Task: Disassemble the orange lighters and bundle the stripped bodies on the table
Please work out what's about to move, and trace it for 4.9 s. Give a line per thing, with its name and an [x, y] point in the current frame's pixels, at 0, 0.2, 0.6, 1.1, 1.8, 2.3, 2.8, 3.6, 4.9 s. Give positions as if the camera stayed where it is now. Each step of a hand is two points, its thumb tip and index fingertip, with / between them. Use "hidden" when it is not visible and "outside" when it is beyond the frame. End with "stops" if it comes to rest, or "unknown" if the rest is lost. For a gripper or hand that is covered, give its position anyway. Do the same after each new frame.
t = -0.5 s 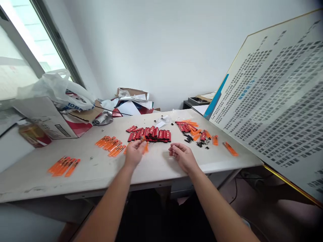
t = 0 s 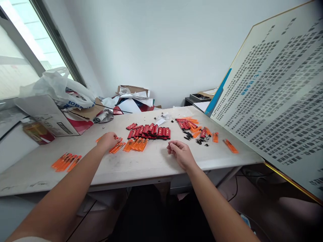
orange lighter: hidden hidden [128, 138] [156, 139] [159, 146] [157, 144] [158, 145] [119, 141] hidden
left hand: [121, 140]/[118, 141] [128, 140]/[125, 142] [130, 141]/[127, 142] [158, 132]/[156, 142] [163, 144]/[158, 152] [164, 141]/[158, 150] [162, 143]/[157, 152] [120, 141]/[119, 139] [138, 136]/[143, 145]

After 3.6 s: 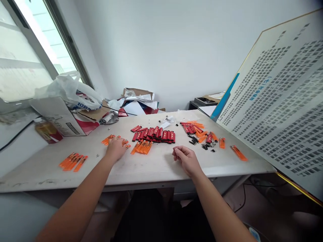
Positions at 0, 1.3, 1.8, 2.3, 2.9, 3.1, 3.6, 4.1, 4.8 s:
orange lighter: hidden [143, 147] [139, 149] [128, 154] [115, 159] stops
orange lighter: hidden hidden hidden hidden hidden hidden hidden [132, 146] [141, 140]
left hand: [125, 142]/[124, 140] [143, 138]/[147, 147] [141, 144]/[144, 144] [130, 141]/[132, 141] [137, 137]/[139, 141] [136, 135]/[138, 141] [134, 138]/[135, 145] [125, 141]/[129, 141] [144, 142]/[142, 142]

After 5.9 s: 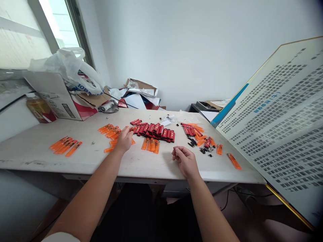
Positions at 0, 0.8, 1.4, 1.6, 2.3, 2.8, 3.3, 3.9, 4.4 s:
orange lighter: hidden [144, 140] [135, 138] [136, 141] [138, 140] hidden hidden hidden hidden

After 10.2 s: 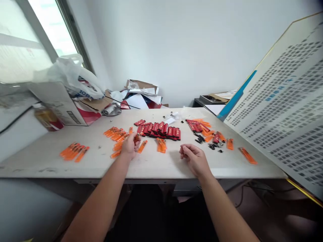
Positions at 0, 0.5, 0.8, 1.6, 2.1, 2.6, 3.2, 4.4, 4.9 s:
orange lighter: [136, 142] [138, 141] [138, 135] [87, 146] [85, 155] stops
orange lighter: hidden hidden hidden hidden [158, 141] [153, 131] [148, 139] [145, 140] [144, 141]
left hand: [136, 131]/[139, 139] [139, 136]/[141, 134] [140, 137]/[138, 128] [96, 146]/[96, 144] [164, 140]/[157, 145] [158, 132]/[156, 134] [155, 136]/[151, 140] [147, 133]/[148, 137] [147, 132]/[147, 137]

